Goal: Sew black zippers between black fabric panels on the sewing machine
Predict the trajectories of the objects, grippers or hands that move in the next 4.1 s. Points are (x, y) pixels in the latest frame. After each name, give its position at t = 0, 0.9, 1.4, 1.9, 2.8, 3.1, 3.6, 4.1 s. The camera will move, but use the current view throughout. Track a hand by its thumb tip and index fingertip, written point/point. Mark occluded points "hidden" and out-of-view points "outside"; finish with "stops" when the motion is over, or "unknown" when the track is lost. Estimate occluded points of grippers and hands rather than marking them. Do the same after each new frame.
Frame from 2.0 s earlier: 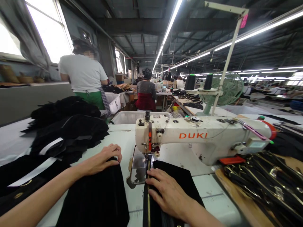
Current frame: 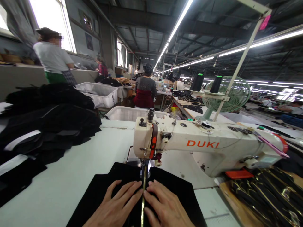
plain black fabric panel: (109, 199) (112, 188) (112, 184) (113, 184) (101, 218) (103, 214) outside (98, 221)
black fabric panel with white label: (175, 199) (171, 186) (171, 183) (169, 183) (175, 211) (176, 208) (175, 215) (179, 217)
black zipper with gold teeth: (143, 199) (142, 190) (144, 186) (143, 187) (143, 203) (144, 199) (144, 199) (144, 205)
left hand: (122, 222)/(148, 192) (130, 204)/(147, 180) (132, 197)/(147, 175) (132, 192)/(146, 170) outside outside outside outside
right hand: (145, 210)/(143, 192) (145, 190)/(143, 175) (145, 184)/(142, 171) (146, 181)/(142, 169) outside outside outside outside

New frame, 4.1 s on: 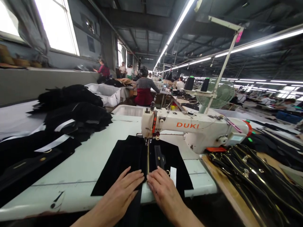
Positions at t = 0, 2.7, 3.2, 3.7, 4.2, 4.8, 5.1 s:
plain black fabric panel: (122, 165) (128, 149) (126, 143) (129, 137) stops
black fabric panel with white label: (169, 165) (167, 156) (165, 148) (166, 144) stops
black zipper with gold teeth: (148, 160) (147, 151) (147, 144) stops
left hand: (133, 188)/(147, 177) (139, 174)/(149, 165) (137, 175)/(147, 155) (140, 161)/(148, 146) (141, 156)/(148, 146) (142, 152)/(150, 146) (142, 152)/(149, 147)
right hand: (151, 182)/(143, 179) (151, 164)/(147, 168) (148, 156)/(146, 159) (149, 151)/(145, 150) (150, 150)/(147, 147) (152, 151)/(150, 143) (151, 150)/(150, 144)

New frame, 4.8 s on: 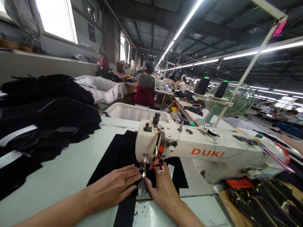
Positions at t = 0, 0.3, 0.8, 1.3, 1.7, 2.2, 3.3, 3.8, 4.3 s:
plain black fabric panel: (117, 164) (117, 164) (117, 165) (116, 164) (117, 159) (118, 157) (117, 157) (115, 118) hidden
black fabric panel with white label: (171, 170) (171, 170) (169, 166) (170, 168) (172, 167) (172, 166) (171, 167) (137, 121) hidden
left hand: (135, 186)/(148, 176) (135, 186)/(146, 177) (135, 187)/(145, 179) (134, 197)/(144, 178) (135, 189)/(146, 176) (136, 186)/(145, 173) (132, 182)/(142, 163) (135, 143)/(135, 131) outside
right hand: (149, 180)/(148, 168) (149, 177)/(147, 168) (148, 166)/(148, 161) (145, 176)/(141, 175) (146, 175)/(142, 173) (147, 173)/(141, 170) (151, 171)/(147, 172) unknown

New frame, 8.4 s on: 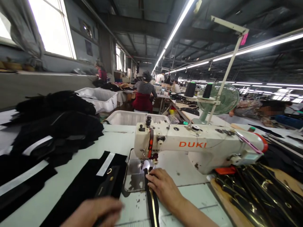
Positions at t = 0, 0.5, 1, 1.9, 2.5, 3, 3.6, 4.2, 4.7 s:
black fabric panel with white label and gold ring: (92, 192) (116, 196) (117, 191) (117, 186) (116, 187) (116, 185) (118, 181) stops
black zipper with gold teeth: (152, 201) (143, 197) (144, 196) (144, 192) (143, 192) (144, 189) (145, 185) (145, 187) (146, 187)
left hand: (119, 186)/(120, 177) (133, 165)/(133, 166) (138, 198)/(143, 176) (138, 193)/(144, 172) (135, 196)/(144, 174) (134, 193)/(144, 174) (137, 189)/(144, 171) stops
right hand: (149, 185)/(144, 179) (145, 188)/(140, 181) (143, 191)/(140, 184) (142, 191)/(140, 181) (144, 190)/(140, 181) (145, 179)/(140, 170) (145, 173)/(141, 170) stops

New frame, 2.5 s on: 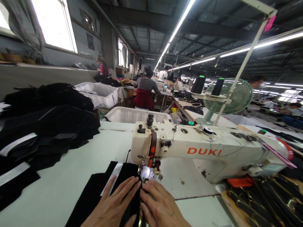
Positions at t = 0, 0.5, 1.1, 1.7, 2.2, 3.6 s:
black fabric panel with white label and gold ring: (107, 201) (109, 196) (111, 191) (111, 195) (111, 194) (106, 215)
black zipper with gold teeth: (141, 207) (142, 200) (143, 196) (143, 199) (144, 198) (170, 187)
left hand: (130, 211)/(142, 184) (130, 206)/(143, 183) (133, 201)/(142, 178) (133, 202)/(142, 178) (131, 201)/(142, 178) (116, 222)/outside
right hand: (141, 204)/(137, 192) (144, 187)/(138, 177) (144, 181)/(139, 177) (144, 182)/(140, 176) (146, 181)/(140, 174) (181, 184)/(172, 188)

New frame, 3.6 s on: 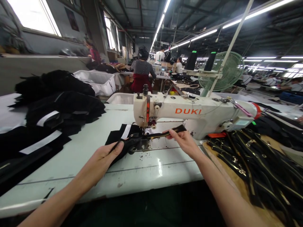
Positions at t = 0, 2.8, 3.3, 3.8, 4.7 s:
black zipper with gold teeth: (162, 134) (146, 146) (145, 149) (146, 153) (145, 147)
right hand: (168, 129)/(164, 136) (150, 141)/(148, 135) (150, 138)/(149, 137) (151, 133)/(150, 134) (151, 143)/(143, 140)

